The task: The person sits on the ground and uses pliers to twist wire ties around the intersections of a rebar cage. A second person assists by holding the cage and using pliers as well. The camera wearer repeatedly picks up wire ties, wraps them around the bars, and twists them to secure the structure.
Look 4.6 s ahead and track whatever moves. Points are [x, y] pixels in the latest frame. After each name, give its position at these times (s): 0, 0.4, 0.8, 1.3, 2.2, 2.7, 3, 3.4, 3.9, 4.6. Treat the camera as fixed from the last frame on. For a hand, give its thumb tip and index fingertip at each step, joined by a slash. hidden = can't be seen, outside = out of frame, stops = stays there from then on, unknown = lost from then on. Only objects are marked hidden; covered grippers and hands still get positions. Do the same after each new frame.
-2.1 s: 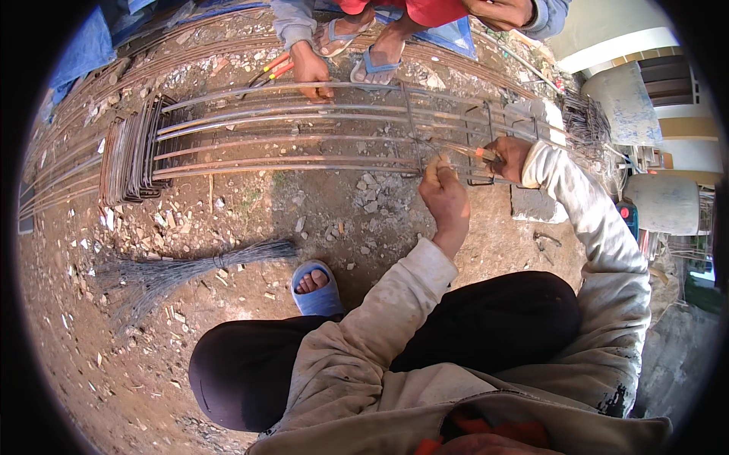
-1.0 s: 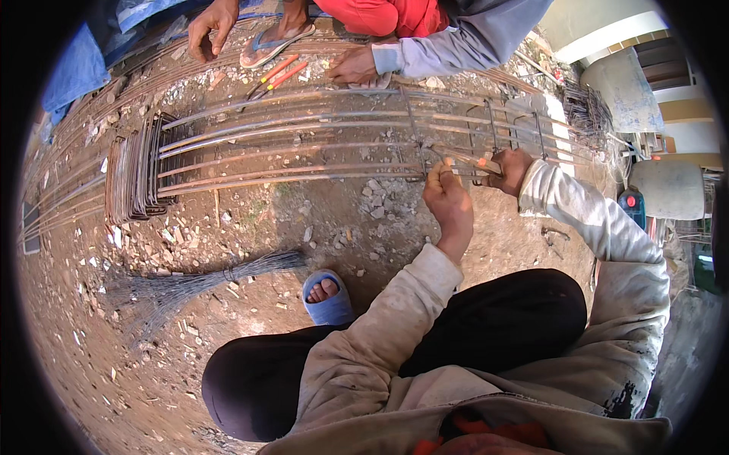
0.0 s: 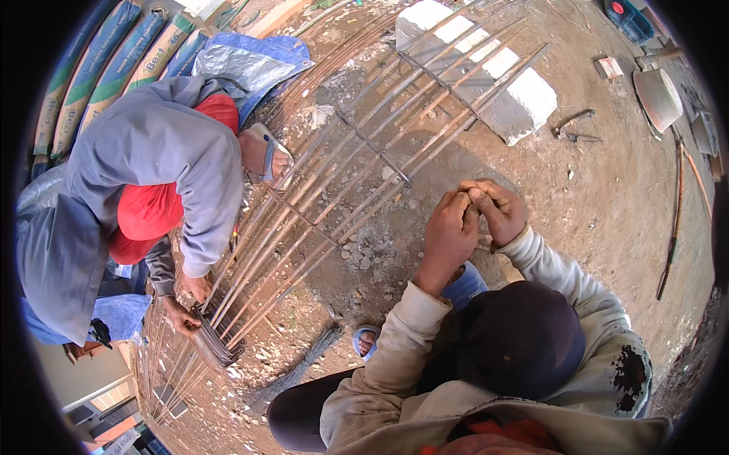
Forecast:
long rebar cage: [308, 216] [308, 216] [317, 208] [324, 203] [323, 201] [315, 210] [312, 210] [303, 210] [295, 210] [296, 214]
left hand: [478, 206]/[473, 193] [328, 209]/[318, 193] [305, 260]/[281, 238] [292, 241]/[283, 236] [328, 230]/[331, 250] [329, 233]/[331, 255] [329, 235]/[329, 255] [294, 230]/[293, 242] [289, 236]/[281, 238] [441, 171]/[433, 161]
right hand: [475, 192]/[463, 186] [497, 85]/[491, 66] [470, 83]/[461, 73] [467, 80]/[458, 71] [404, 142]/[397, 126] [393, 146]/[389, 134] [389, 144]/[384, 134] [382, 140]/[375, 131] [403, 173]/[404, 156] [489, 234]/[488, 205]

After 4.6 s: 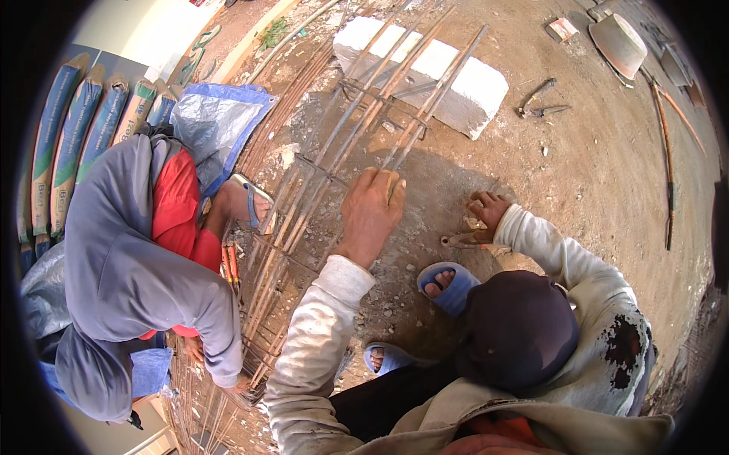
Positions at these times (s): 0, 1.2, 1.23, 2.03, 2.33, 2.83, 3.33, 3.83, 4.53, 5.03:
rusty pincer pliers with orange band: [467, 239] [487, 134] [484, 133] [475, 124] [457, 88] [449, 96] [425, 82] [441, 91] [450, 95] [470, 131]
long rebar cage: [290, 250] [295, 256] [295, 255] [299, 250] [301, 248] [306, 244] [312, 245] [312, 244] [311, 245] [304, 249]
left hand: [401, 187]/[392, 179] [418, 162]/[405, 142] [418, 159]/[407, 140] [423, 145]/[423, 123] [424, 142]/[424, 119] [436, 133]/[427, 127] [438, 133]/[434, 122] [434, 132]/[430, 131] [437, 133]/[431, 125] [436, 137]/[430, 124]
right hand: [474, 231]/[467, 203] [535, 148]/[511, 104] [535, 148]/[511, 104] [518, 125]/[520, 105] [487, 66]/[487, 47] [518, 70]/[478, 56] [439, 31]/[427, 24] [502, 60]/[444, 45] [510, 66]/[467, 52] [548, 158]/[512, 142]

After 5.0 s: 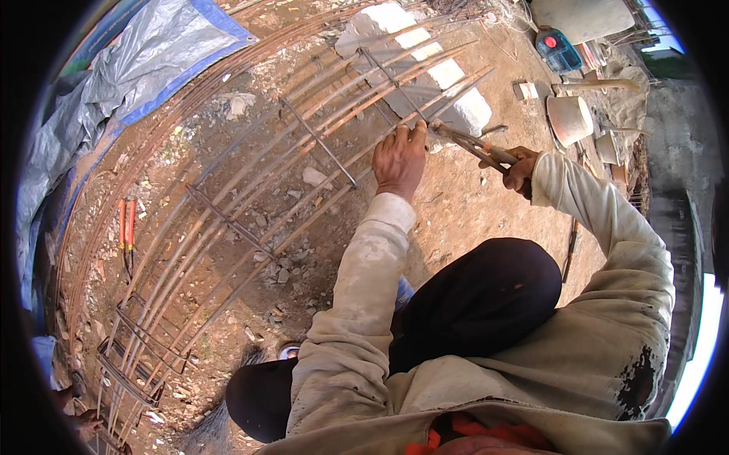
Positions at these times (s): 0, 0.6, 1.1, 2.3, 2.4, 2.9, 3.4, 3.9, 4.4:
rusty pincer pliers with orange band: [472, 146] [446, 163] [471, 137] [467, 126] [467, 132] [431, 158] [445, 205] [474, 147] [471, 106]
long rebar cage: [232, 221] [228, 220] [231, 219] [231, 220] [230, 222] [235, 216] [254, 210] [244, 218] [229, 220]
left hand: [418, 139]/[419, 125] [415, 143]/[415, 124] [414, 140]/[415, 120] [420, 137]/[413, 129] [416, 137]/[409, 134] [417, 129]/[401, 142] [416, 135]/[393, 138] [420, 131]/[396, 133] [424, 131]/[414, 134]
right hand: [518, 187]/[485, 166] [455, 196]/[451, 181] [513, 163]/[495, 132] [510, 132]/[495, 119] [511, 154]/[494, 145] [458, 196]/[435, 182] [443, 220]/[444, 193] [472, 170]/[459, 166] [506, 138]/[491, 105]

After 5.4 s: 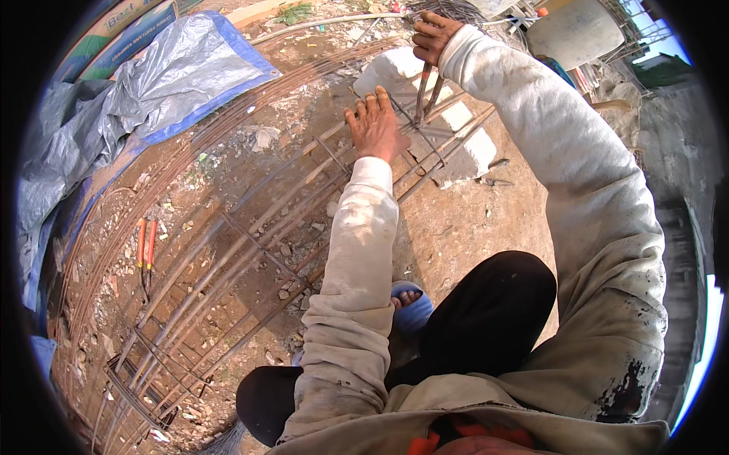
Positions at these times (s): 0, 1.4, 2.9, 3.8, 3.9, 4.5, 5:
rusty pincer pliers with orange band: [428, 91] [466, 126] [458, 117] [450, 106] [456, 111] [438, 134] [463, 163]
left hand: [399, 135]/[378, 89] [413, 137]/[387, 92] [412, 133]/[382, 93] [409, 132]/[378, 94] [411, 133]/[381, 95] [400, 127]/[391, 125] [405, 143]/[405, 126]
right hand: [433, 60]/[427, 49] [503, 145]/[504, 128] [492, 117]/[492, 104] [482, 103]/[466, 83] [490, 119]/[475, 100] [479, 147]/[471, 134] [483, 188]/[473, 169]

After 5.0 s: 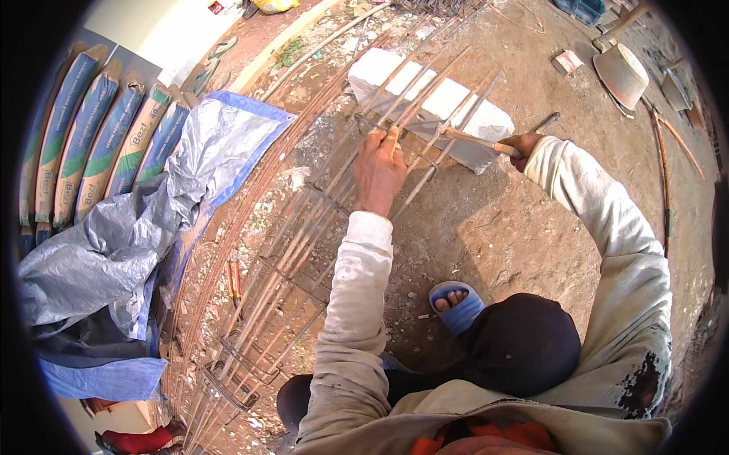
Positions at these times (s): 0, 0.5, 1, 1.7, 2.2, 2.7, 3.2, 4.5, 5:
rusty pincer pliers with orange band: [481, 142] [433, 118] [447, 128] [377, 161] [365, 165] [360, 168] [358, 155] [334, 174] [331, 177]
long rebar cage: [292, 273] [291, 278] [291, 272] [290, 272] [292, 261] [293, 262] [297, 261] stops
left hand: [396, 150]/[392, 133] [388, 161]/[375, 150] [371, 169]/[368, 159] [332, 232]/[318, 215] [337, 216]/[325, 199] [356, 233]/[336, 205] [373, 259]/[338, 210] [384, 245]/[342, 206] [386, 242]/[346, 209]
right hand: [511, 164]/[496, 145] [468, 166]/[451, 123] [472, 171]/[457, 132] [422, 142]/[382, 124] [383, 166]/[358, 125] [382, 162]/[353, 132] [377, 141]/[337, 124] [322, 129]/[301, 139] [315, 145]/[299, 134]

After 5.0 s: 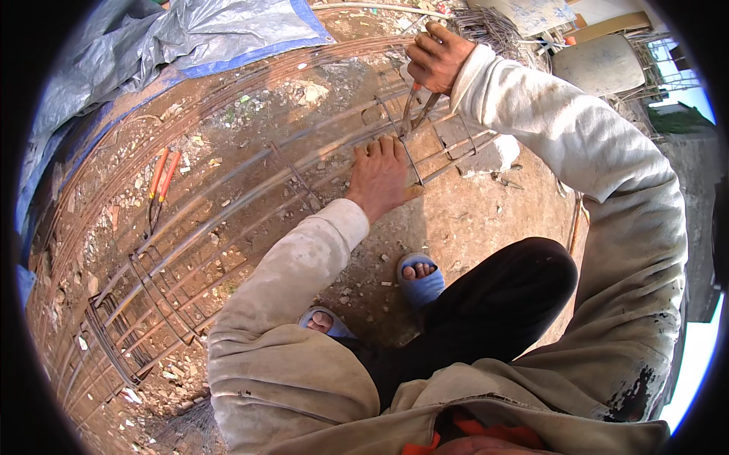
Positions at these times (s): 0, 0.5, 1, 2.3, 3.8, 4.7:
rusty pincer pliers with orange band: [418, 110] [425, 111] [431, 113] [456, 186] [439, 238] [436, 225]
long rebar cage: [296, 180] [298, 174] [302, 175] [294, 181] [296, 190] [252, 243]
left hand: [419, 193]/[392, 145] [419, 192]/[393, 144] [423, 191]/[397, 144] [395, 138]/[380, 155] [400, 202]/[389, 191] [358, 205]/[340, 194]
right hand: [427, 78]/[427, 60] [448, 87]/[420, 77] [457, 101]/[428, 78] [485, 213]/[469, 187] [459, 261]/[443, 267] [456, 179]/[449, 176]

